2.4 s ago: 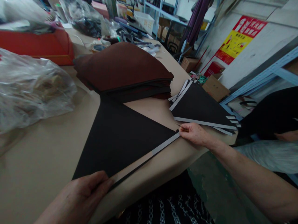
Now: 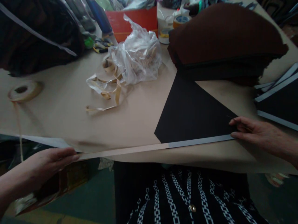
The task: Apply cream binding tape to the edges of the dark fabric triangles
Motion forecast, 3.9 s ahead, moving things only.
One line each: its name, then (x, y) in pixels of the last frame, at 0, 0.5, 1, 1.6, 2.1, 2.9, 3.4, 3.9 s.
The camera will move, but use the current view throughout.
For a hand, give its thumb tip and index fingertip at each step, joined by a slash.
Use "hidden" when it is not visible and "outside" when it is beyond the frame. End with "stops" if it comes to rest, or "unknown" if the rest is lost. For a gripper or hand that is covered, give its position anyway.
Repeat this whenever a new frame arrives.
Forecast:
dark fabric triangle: (191, 113) (191, 113) (191, 113) (191, 113) (191, 113) (191, 113) (193, 120) (213, 149)
cream binding tape strip: hidden (135, 150) (125, 153) (106, 162) (106, 160) (153, 151) (164, 138) (189, 142)
small yellow-handled blade: hidden (235, 124) (163, 139) (173, 155) (172, 156) (231, 116) (240, 127) (262, 173)

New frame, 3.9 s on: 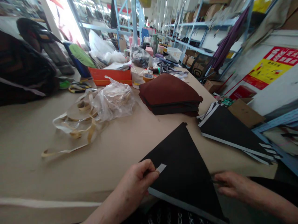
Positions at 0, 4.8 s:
dark fabric triangle: (184, 171) (173, 176)
cream binding tape strip: (160, 169) (93, 210)
small yellow-handled blade: (218, 182) (136, 156)
right hand: (219, 186)/(218, 187) (138, 163)/(139, 165)

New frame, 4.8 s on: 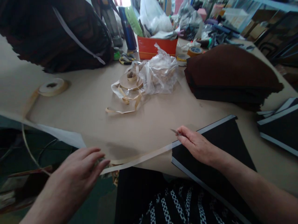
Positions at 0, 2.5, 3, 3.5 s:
dark fabric triangle: (219, 165) (242, 143) outside outside
small yellow-handled blade: (176, 132) (263, 139) outside (248, 79)
right hand: (178, 139)/(177, 142) (254, 143)/(255, 144) outside (248, 84)/(247, 78)

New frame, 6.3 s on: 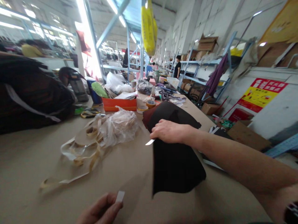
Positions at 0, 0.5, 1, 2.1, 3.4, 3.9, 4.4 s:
dark fabric triangle: (176, 163) (150, 168) (155, 165) stops
cream binding tape strip: hidden (138, 199) (153, 198) (171, 187) (169, 193) stops
small yellow-handled blade: (150, 142) (173, 171) (186, 164) (195, 158) (207, 170) (206, 163) (194, 167)
right hand: (157, 135)/(154, 140) (179, 167)/(168, 162) (187, 167)/(179, 160) (190, 172)/(192, 170) (206, 176)/(206, 180) (205, 171)/(206, 171) (189, 174)/(192, 177)

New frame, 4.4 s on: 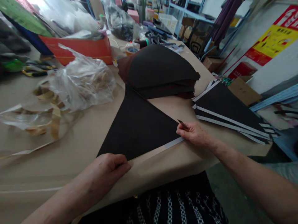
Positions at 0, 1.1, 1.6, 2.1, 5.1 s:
cream binding tape strip: (151, 153) (79, 188) (54, 201) (51, 205) (113, 160)
small yellow-handled blade: (183, 125) (182, 128) (169, 133) (110, 162) (175, 120)
right hand: (177, 132)/(180, 134) (175, 141)/(178, 134) (166, 143)/(167, 139) (111, 172)/(118, 164) (174, 124)/(174, 123)

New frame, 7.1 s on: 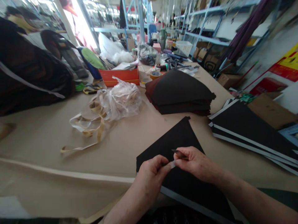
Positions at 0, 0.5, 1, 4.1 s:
cream binding tape strip: (171, 165) (160, 143) (159, 141) (101, 193)
small yellow-handled blade: (179, 154) (189, 111) (188, 111) (138, 150)
left hand: (169, 166)/(167, 172) (145, 157)/(142, 167) (144, 154)/(140, 166) unknown
right hand: (177, 164)/(181, 167) (189, 118)/(189, 120) (187, 118)/(189, 121) (139, 155)/(142, 159)

